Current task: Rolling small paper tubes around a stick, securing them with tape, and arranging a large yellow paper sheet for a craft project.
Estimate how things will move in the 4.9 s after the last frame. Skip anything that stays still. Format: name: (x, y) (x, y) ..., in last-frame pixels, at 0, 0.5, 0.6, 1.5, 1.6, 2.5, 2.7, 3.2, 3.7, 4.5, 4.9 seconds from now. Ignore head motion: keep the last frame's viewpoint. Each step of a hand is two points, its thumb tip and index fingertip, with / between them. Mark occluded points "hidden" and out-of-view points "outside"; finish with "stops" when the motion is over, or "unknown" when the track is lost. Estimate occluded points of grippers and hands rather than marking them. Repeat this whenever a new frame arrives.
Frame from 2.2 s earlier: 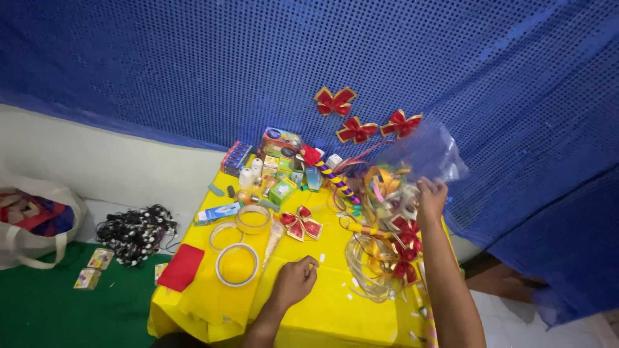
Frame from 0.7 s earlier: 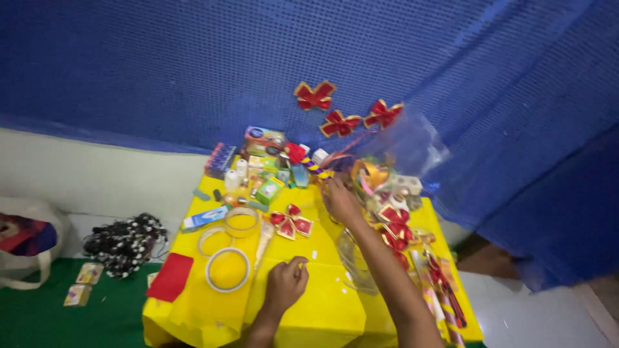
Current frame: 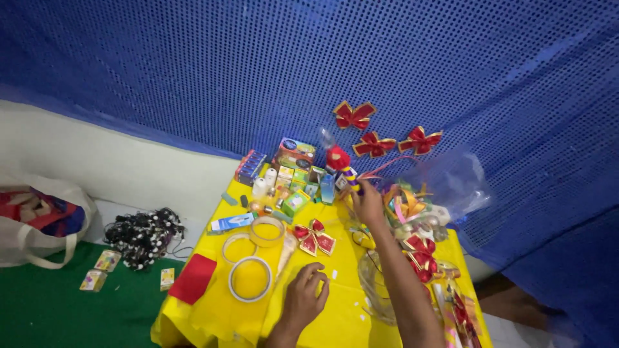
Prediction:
purple and yellow striped stick with red tassel: (348, 176) (354, 206) (357, 208) (397, 176) (391, 179) (328, 214) (329, 215) (330, 223) (335, 211) (363, 169) (360, 168)
left hand: (327, 281)/(324, 280) (321, 278)/(319, 274) (320, 279)/(319, 275) (354, 251)/(354, 246) (350, 250)/(350, 245) (347, 237)/(335, 218) (348, 237)/(338, 220) (337, 239)/(335, 228) (343, 242)/(335, 220) (359, 272)/(364, 269) (358, 273)/(362, 270)
right hand: (352, 190)/(356, 179) (350, 221)/(353, 207) (354, 219)/(355, 208) (384, 192)/(384, 182) (380, 195)/(379, 187) (330, 224)/(332, 211) (328, 226)/(331, 212) (333, 232)/(336, 221) (337, 221)/(343, 210) (353, 179)/(363, 178) (351, 175)/(361, 176)

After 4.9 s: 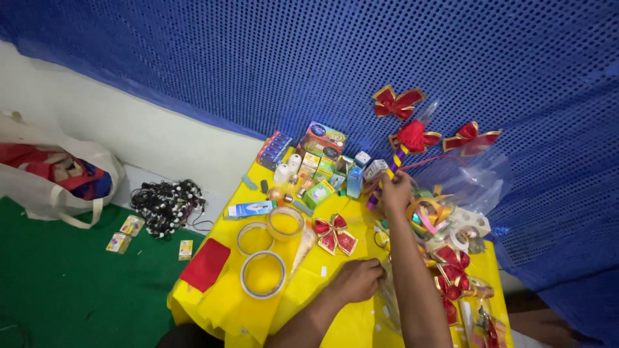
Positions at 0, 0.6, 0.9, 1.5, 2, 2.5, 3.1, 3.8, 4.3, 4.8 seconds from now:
white paper tube: hidden hidden hidden hidden (485, 346) (485, 346) (485, 346) outside outside outside
left hand: (379, 278)/(384, 276) (379, 276)/(384, 274) (380, 277)/(384, 275) (381, 271)/(385, 269) (342, 307)/(349, 303) (342, 308)/(346, 306) (344, 307)/(349, 305) (344, 307)/(348, 304) (349, 318)/(354, 311) (359, 330)/(369, 321)
right hand: (385, 170)/(395, 172) (378, 170)/(389, 167) (381, 168)/(393, 163) (438, 253)/(440, 241) outside outside outside outside outside outside

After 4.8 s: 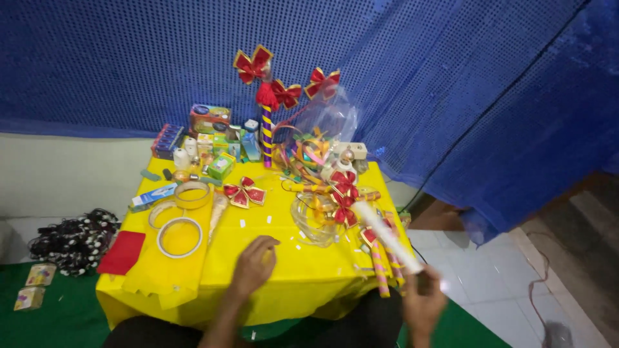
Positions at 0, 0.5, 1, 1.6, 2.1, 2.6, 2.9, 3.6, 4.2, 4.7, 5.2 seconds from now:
white paper tube: (387, 237) (268, 243) (262, 234) (278, 229) (275, 235) (262, 244) (265, 242) (261, 230) (256, 230) (228, 235) (236, 239)
left hand: (272, 252)/(279, 243) (250, 230)/(253, 222) (250, 232)/(252, 213) (230, 228)/(248, 223) (248, 237)/(256, 224) (256, 237)/(250, 222) (252, 235)/(250, 227) (252, 240)/(253, 232) (253, 244)/(261, 235) (215, 245)/(216, 238) (195, 255)/(179, 230)
right hand: (406, 271)/(419, 266) (290, 267)/(292, 257) (271, 254)/(270, 241) (266, 245)/(264, 238) (267, 249)/(270, 245) (283, 252)/(280, 246) (280, 252)/(283, 242) (329, 108)/(354, 87) (319, 99)/(327, 80) (244, 242)/(238, 236) (175, 291)/(186, 270)

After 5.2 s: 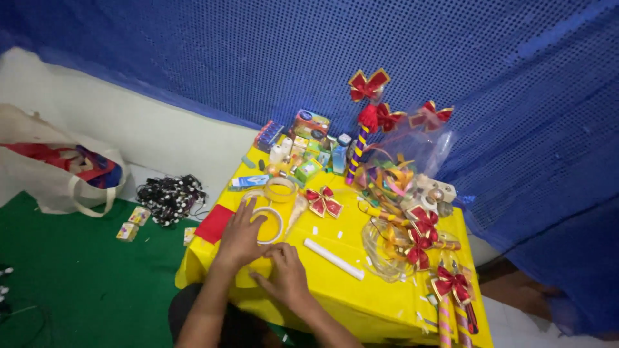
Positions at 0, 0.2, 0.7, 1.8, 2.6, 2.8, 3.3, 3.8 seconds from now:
white tape roll: (265, 225) (266, 224) (268, 222) (269, 214) (269, 212) (269, 211) (271, 208) (275, 210)
large yellow sheet: (253, 253) (253, 253) (253, 253) (261, 246) (276, 242) (273, 241) (277, 243) (296, 240)
left hand: (271, 245)/(264, 218) (269, 247)/(262, 216) (269, 243)/(261, 223) (269, 235)/(265, 213) (268, 233)/(266, 213) (270, 232)/(267, 213) (268, 228)/(268, 213) (273, 230)/(271, 213)
right hand: (251, 273)/(264, 258) (265, 271)/(268, 260) (293, 263)/(297, 254) (270, 276)/(273, 269) (300, 266)/(294, 251) (279, 258)/(286, 243) (304, 246)/(303, 241) (335, 265)/(342, 252)

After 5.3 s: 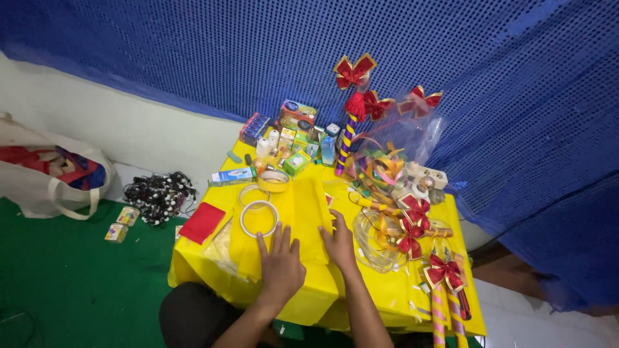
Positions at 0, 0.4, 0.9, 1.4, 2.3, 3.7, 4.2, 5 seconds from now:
white paper tube: (342, 251) (342, 251) (342, 251) (342, 251) (342, 251) (325, 249) (355, 271) (355, 271)
white tape roll: (259, 219) (259, 219) (259, 219) (259, 219) (256, 206) (266, 177) (274, 171) (273, 170)
large yellow sheet: (305, 218) (311, 217) (317, 221) (319, 226) (352, 233) (273, 161) stops
left hand: (297, 260)/(296, 241) (290, 266)/(289, 238) (278, 265)/(286, 236) (269, 241)/(268, 220) (268, 220)/(264, 208) (262, 194)/(264, 187) (269, 196)/(268, 181) (230, 254)/(232, 236)
right hand: (321, 227)/(329, 211) (331, 224)/(341, 207) (337, 226)/(345, 211) (341, 236)/(351, 217) (376, 227)/(384, 207) (299, 242)/(301, 229) (284, 262)/(284, 256) (276, 265)/(280, 254)

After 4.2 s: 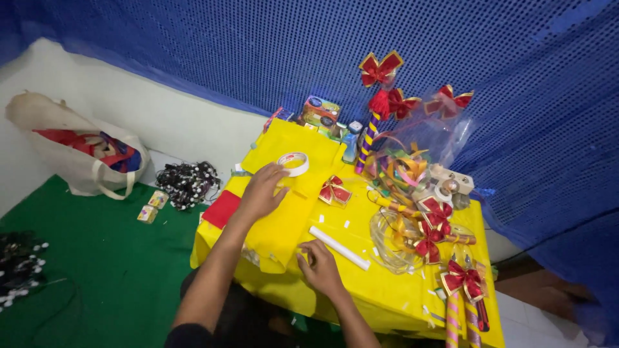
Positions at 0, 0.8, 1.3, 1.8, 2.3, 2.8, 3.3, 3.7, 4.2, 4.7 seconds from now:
yellow sheet: (278, 226) (285, 226) (307, 215) (317, 223) (323, 229) (321, 229) (330, 234) (357, 249) (409, 260) (414, 257)
left hand: (287, 189)/(288, 174) (247, 242)/(250, 224) (301, 250)/(306, 239) (333, 278)/(341, 268) (298, 261)/(302, 252) (297, 270)/(304, 256) (296, 272)/(303, 260) (297, 272)/(302, 261) (340, 270)/(323, 251) (349, 253)/(324, 254)
right hand: (297, 254)/(298, 248) (290, 257)/(294, 246) (313, 252)/(318, 235) (340, 255)/(337, 249) (329, 259)/(334, 250) (321, 271)/(321, 257) (363, 247)/(362, 243) (389, 250)/(388, 248) (437, 266)/(440, 261) (438, 257)/(443, 251)

